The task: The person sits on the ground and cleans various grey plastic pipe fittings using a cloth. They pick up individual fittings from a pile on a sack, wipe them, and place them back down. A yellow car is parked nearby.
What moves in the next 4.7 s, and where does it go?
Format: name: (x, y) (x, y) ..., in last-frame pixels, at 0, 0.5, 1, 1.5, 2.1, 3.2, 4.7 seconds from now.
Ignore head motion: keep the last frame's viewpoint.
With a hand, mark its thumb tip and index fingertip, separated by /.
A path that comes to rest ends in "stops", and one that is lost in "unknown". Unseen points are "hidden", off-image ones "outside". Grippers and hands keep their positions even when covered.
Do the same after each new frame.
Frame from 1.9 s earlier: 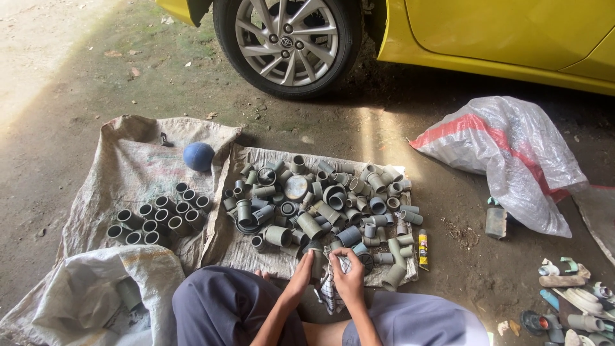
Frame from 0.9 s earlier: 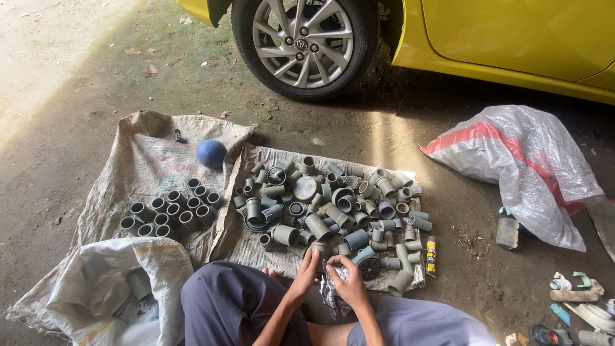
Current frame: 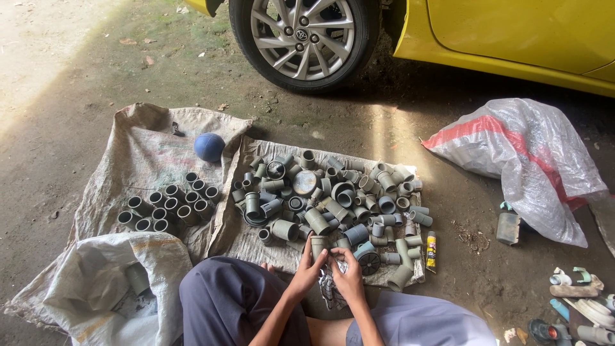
left hand: (325, 251)/(312, 231) (325, 252)/(328, 242) (327, 251)/(334, 249) (321, 246)/(332, 251) (323, 247)/(327, 254) (321, 241)/(318, 255) (324, 248)/(324, 249)

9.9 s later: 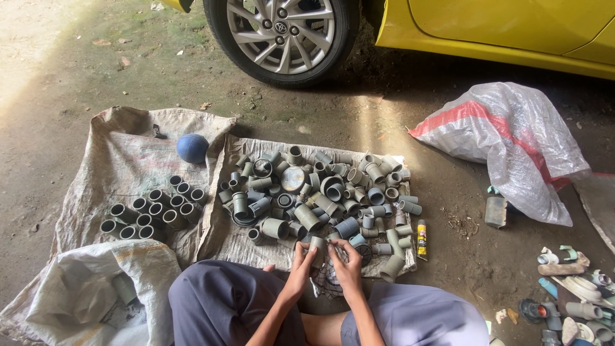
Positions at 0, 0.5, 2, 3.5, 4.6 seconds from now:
left hand: (314, 249)/(311, 253) (308, 246)/(307, 251) (312, 248)/(308, 247) (314, 247)/(323, 241) (319, 251)/(323, 254)

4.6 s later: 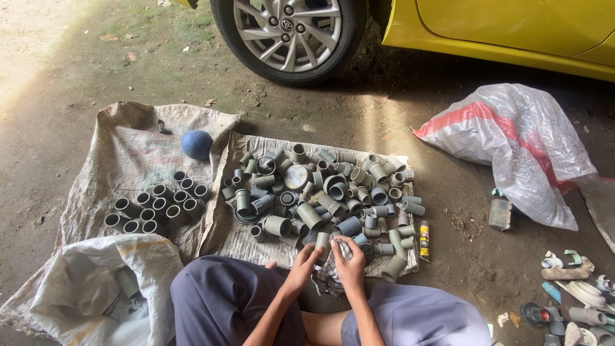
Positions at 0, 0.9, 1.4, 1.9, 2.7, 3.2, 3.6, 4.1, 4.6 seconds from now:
left hand: (320, 249)/(324, 251) (326, 251)/(328, 245) (317, 245)/(322, 249) (307, 243)/(311, 240) (325, 253)/(320, 241) (317, 250)/(313, 246) (318, 253)/(313, 250) (318, 250)/(315, 253) (312, 246)/(314, 247)
right hand: (333, 242)/(333, 240) (329, 244)/(328, 240) (323, 248)/(325, 245) (319, 251)/(323, 248) (331, 244)/(331, 242) (326, 247)/(327, 247) (328, 248)/(329, 247) (327, 254)/(328, 255) (325, 252)/(325, 249)

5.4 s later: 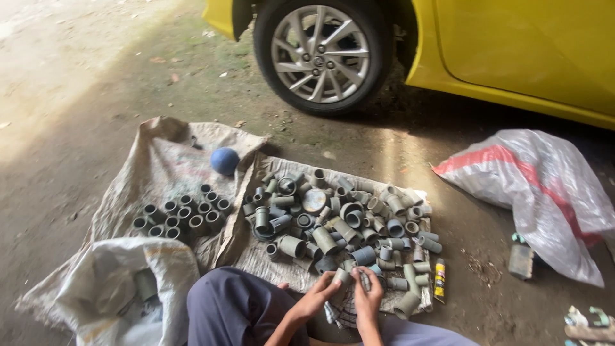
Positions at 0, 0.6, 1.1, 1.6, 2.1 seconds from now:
grey plastic pipe fitting: (340, 280) (167, 216) (154, 225) (166, 230) (166, 230)
checkered cloth: (343, 306) (330, 300) (331, 311) (337, 313) (347, 306)
white woven sack with yellow stripe: (128, 293) (128, 293) (128, 293) (113, 313) (138, 323)
left hand: (339, 282)/(343, 278) (199, 221)/(184, 210) (167, 243)/(176, 234) (175, 276)/(165, 251) (136, 318)/(133, 319)
right hand: (355, 271)/(357, 268) (343, 273)/(345, 272) (341, 284)/(344, 283) (346, 285)/(350, 286) (353, 279)/(358, 279)

